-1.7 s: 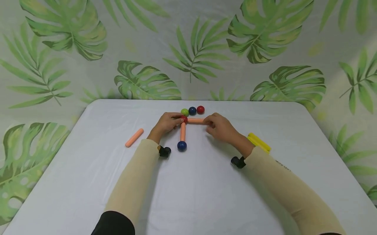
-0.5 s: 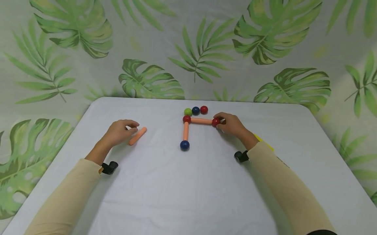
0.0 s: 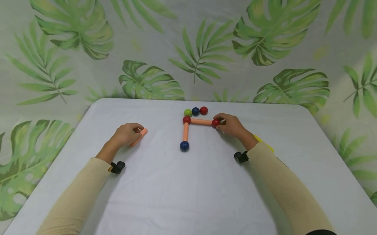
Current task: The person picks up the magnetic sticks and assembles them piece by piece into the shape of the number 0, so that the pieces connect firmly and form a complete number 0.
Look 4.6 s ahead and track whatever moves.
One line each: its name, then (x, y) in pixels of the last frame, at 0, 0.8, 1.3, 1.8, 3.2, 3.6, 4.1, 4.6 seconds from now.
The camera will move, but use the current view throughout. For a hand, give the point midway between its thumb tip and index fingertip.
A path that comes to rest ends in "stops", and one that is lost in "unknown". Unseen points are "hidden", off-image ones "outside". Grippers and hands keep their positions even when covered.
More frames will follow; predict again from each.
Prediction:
orange magnetic stick: (139, 137) (138, 141) (141, 143) (146, 149) (184, 161) (184, 161) (183, 163) (179, 162)
left hand: (146, 131) (145, 135) (147, 138) (154, 141) (187, 153) (187, 152) (186, 154) (182, 155)

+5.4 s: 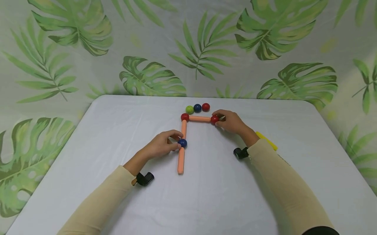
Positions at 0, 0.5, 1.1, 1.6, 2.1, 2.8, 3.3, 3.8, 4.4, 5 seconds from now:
green magnetic ball: (190, 110) (190, 110) (190, 110) (190, 110) (190, 110) (189, 109) (190, 110) (189, 105) (195, 123) (191, 169)
right hand: (216, 119) (215, 119) (215, 119) (215, 111) (197, 106) (193, 108) (193, 109) (191, 105) (197, 124) (193, 169)

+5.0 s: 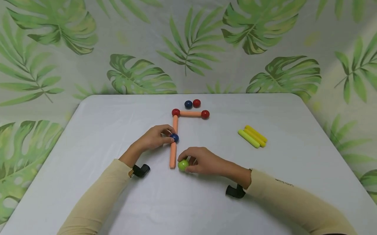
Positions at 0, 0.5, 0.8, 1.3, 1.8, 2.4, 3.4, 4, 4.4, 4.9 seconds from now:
green magnetic ball: (183, 165) (179, 170) (176, 172) (172, 172) (171, 172) (172, 171) (173, 171) stops
left hand: (177, 137) (177, 136) (177, 136) (177, 136) (177, 136) (177, 136) (173, 162) (177, 168) stops
right hand: (185, 165) (181, 171) (179, 173) (176, 171) (174, 172) (175, 171) (208, 155) (248, 137) stops

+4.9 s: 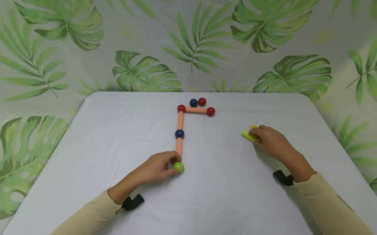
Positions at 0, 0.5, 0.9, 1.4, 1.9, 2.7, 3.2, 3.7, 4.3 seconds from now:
lime green magnetic stick: (253, 139) (251, 142) (250, 143) (245, 145) (238, 150) (216, 163) (204, 166) (196, 169) (195, 169)
right hand: (254, 139) (252, 141) (251, 143) (246, 145) (238, 151) (217, 163) (204, 167) (196, 170) (196, 169)

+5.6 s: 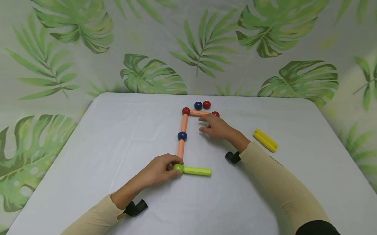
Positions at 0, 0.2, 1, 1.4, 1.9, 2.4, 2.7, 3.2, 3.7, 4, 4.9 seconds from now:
blue magnetic ball: (198, 106) (198, 106) (198, 106) (198, 106) (198, 106) (197, 106) (197, 106) (195, 103) (207, 105) (220, 122) (231, 161)
right hand: (201, 125) (202, 123) (204, 120) (205, 110) (203, 101) (200, 104) (199, 105) (196, 104) (207, 106) (220, 124) (232, 163)

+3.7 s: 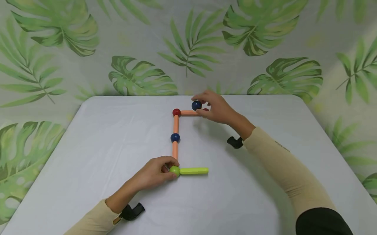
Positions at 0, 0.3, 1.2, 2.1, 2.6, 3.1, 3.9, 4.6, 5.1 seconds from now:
blue magnetic ball: (197, 105) (209, 122) (222, 160) (220, 168) (218, 170) (212, 174) stops
right hand: (197, 106) (210, 123) (223, 161) (221, 169) (219, 170) (214, 175) (213, 174) (222, 156) (256, 137)

